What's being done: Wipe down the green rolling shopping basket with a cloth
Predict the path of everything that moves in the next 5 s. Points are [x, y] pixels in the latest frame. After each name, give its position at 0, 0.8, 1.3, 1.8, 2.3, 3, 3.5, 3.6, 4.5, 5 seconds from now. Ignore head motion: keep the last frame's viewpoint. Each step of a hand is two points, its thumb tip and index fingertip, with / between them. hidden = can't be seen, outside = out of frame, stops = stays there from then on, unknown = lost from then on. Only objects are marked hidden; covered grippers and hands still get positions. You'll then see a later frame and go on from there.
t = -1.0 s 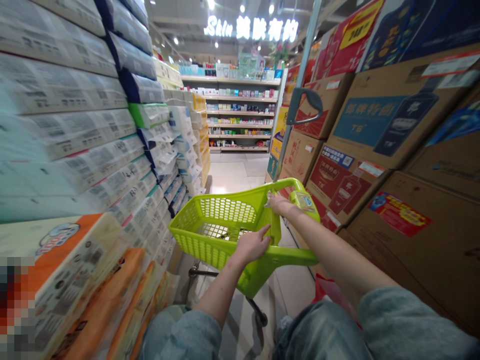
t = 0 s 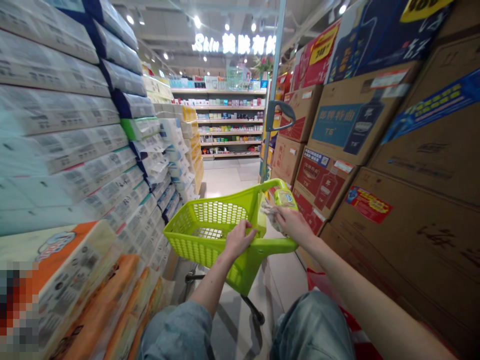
crumpled grayish cloth: [270, 213] [273, 202] [269, 191] [267, 200] [275, 205] [283, 204] [286, 214] [287, 217] [285, 218] [286, 211]
left hand: [253, 230]/[252, 227] [274, 251]/[272, 239] [276, 250]/[270, 239] [276, 253]/[269, 242] [274, 249]/[268, 241] [275, 251]/[270, 241] [272, 246]/[268, 236] [272, 245]/[267, 236] [274, 242]/[270, 232] [275, 239]/[272, 230]
right hand: [275, 215]/[271, 214] [279, 204]/[276, 198] [273, 193]/[274, 188] [268, 209]/[270, 208] [270, 222]/[269, 222] [284, 206]/[290, 206] [286, 217]/[290, 223] [287, 221]/[291, 225] [287, 222]/[292, 214] [291, 210]/[291, 214]

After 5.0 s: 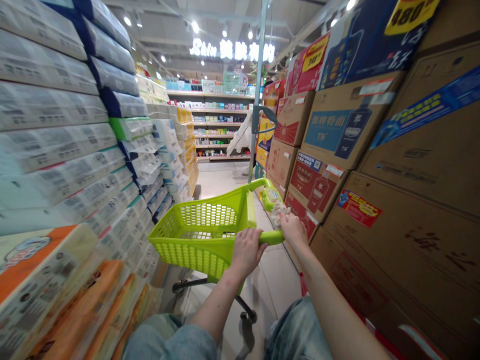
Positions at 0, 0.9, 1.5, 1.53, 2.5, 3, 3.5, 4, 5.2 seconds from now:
crumpled grayish cloth: [278, 214] [275, 222] [250, 227] [249, 228] [272, 225] [234, 234] [273, 221] [260, 224] [249, 224]
left hand: [266, 243]/[263, 234] [233, 239]/[231, 235] [234, 238]/[233, 236] [234, 238]/[234, 236] [236, 238]/[237, 236] [235, 239]/[238, 236] [238, 236]/[240, 235] [238, 235]/[240, 228] [235, 233]/[236, 234]
right hand: [283, 213]/[283, 217] [278, 222]/[277, 215] [254, 236]/[254, 223] [253, 236]/[252, 223] [277, 229]/[277, 222] [243, 238]/[239, 228] [278, 224]/[281, 221] [267, 233]/[262, 218] [252, 228]/[252, 223]

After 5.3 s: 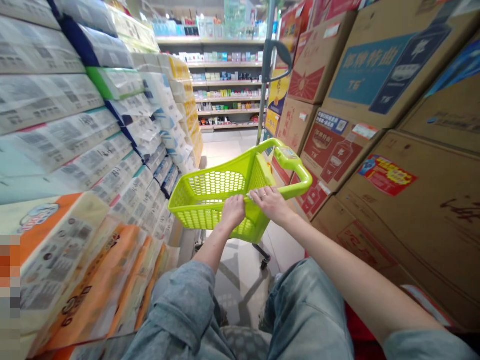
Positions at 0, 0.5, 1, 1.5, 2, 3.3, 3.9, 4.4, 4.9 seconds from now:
green rolling shopping basket: [233, 191] [233, 191] [233, 191] [236, 192] [241, 191] [243, 197] [251, 198] stops
crumpled grayish cloth: [251, 195] [246, 195] [247, 198] [248, 202] [269, 197] [273, 200] [254, 214] [283, 200] [286, 205]
left hand: [243, 202]/[243, 203] [242, 204]/[242, 198] [232, 205]/[231, 205] [238, 209]/[238, 207] [241, 210]/[241, 207] [241, 222]/[239, 221] [248, 223]/[247, 219] [252, 227]/[252, 223] [245, 232]/[247, 227]
right hand: [257, 199]/[254, 193] [255, 203]/[249, 193] [251, 200]/[250, 196] [255, 202]/[254, 198] [275, 195]/[275, 195] [279, 199]/[275, 195] [258, 213]/[253, 209] [285, 208]/[284, 200] [288, 212]/[288, 209]

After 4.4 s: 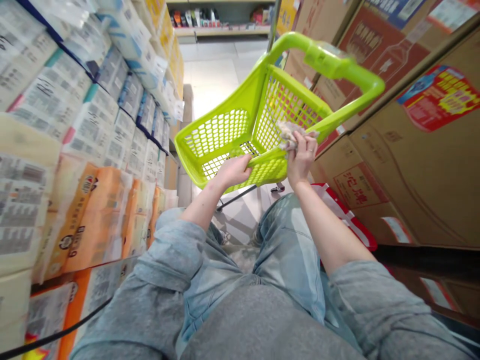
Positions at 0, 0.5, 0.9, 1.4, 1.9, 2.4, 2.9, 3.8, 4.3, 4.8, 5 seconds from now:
crumpled grayish cloth: [290, 135] [293, 141] [262, 159] [276, 154] [308, 153] [295, 164] [297, 166] [285, 164] [263, 167] [296, 141] [274, 150]
left hand: [250, 168]/[250, 164] [242, 173]/[244, 168] [241, 174]/[243, 169] [247, 177]/[248, 171] [246, 178]/[247, 172] [247, 178]/[248, 170] [247, 177]/[248, 170] [248, 175]/[249, 170] [244, 176]/[246, 171] stops
right hand: [292, 145]/[291, 136] [295, 150]/[295, 146] [269, 164]/[269, 160] [268, 168]/[275, 155] [307, 156]/[310, 154] [291, 166]/[292, 166] [293, 167]/[296, 167] [280, 165]/[284, 162] [265, 168]/[266, 165] [295, 146]/[291, 139] [275, 154]/[270, 149]

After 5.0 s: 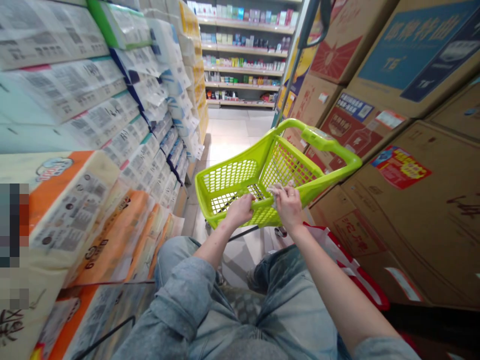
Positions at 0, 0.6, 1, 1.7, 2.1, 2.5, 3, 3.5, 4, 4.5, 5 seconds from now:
crumpled grayish cloth: [278, 191] [266, 190] [248, 201] [271, 205] [267, 207] [266, 216] [264, 214] [267, 215] [265, 219] stops
left hand: [252, 209]/[255, 201] [232, 210]/[226, 211] [236, 213]/[231, 214] [246, 215]/[242, 216] [247, 215]/[243, 216] [252, 219]/[250, 219] [251, 220]/[249, 218] [253, 226]/[249, 222] [249, 228]/[249, 221] [250, 227]/[250, 220] [252, 224]/[251, 218]
right hand: [279, 194]/[276, 190] [268, 195]/[264, 191] [250, 208]/[246, 201] [270, 207]/[272, 208] [268, 208]/[271, 211] [263, 220]/[265, 220] [264, 217]/[263, 216] [266, 215]/[265, 216] [264, 220]/[264, 220] [262, 220]/[259, 221] [261, 215]/[260, 217]

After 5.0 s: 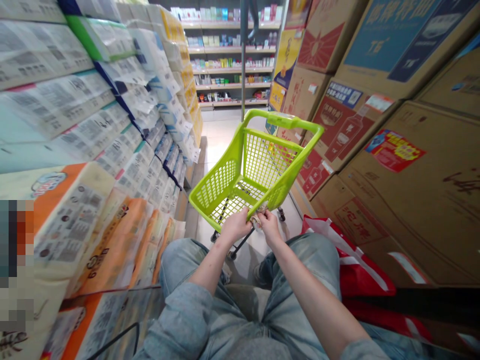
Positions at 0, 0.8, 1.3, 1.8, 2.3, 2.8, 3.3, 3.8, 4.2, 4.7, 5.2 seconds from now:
crumpled grayish cloth: [259, 213] [256, 216] [257, 218] [260, 217] [260, 214] [262, 209] [260, 210] [254, 221] [259, 212] [267, 190] [265, 188]
left hand: [249, 221]/[248, 215] [249, 216]/[247, 216] [254, 212]/[248, 216] [252, 207]/[251, 213] [251, 208]/[251, 211] [254, 205]/[253, 210] [254, 204]/[253, 207] [249, 201]/[251, 205] [252, 205]/[252, 206] [252, 204]/[252, 212] [254, 205]/[254, 212]
right hand: [258, 212]/[257, 213] [253, 222]/[250, 224] [253, 218]/[252, 220] [256, 214]/[257, 216] [259, 214]/[256, 213] [259, 216]/[254, 216] [259, 213]/[254, 211] [254, 223]/[249, 219] [259, 211]/[257, 210] [268, 187]/[268, 187] [267, 184]/[268, 184]

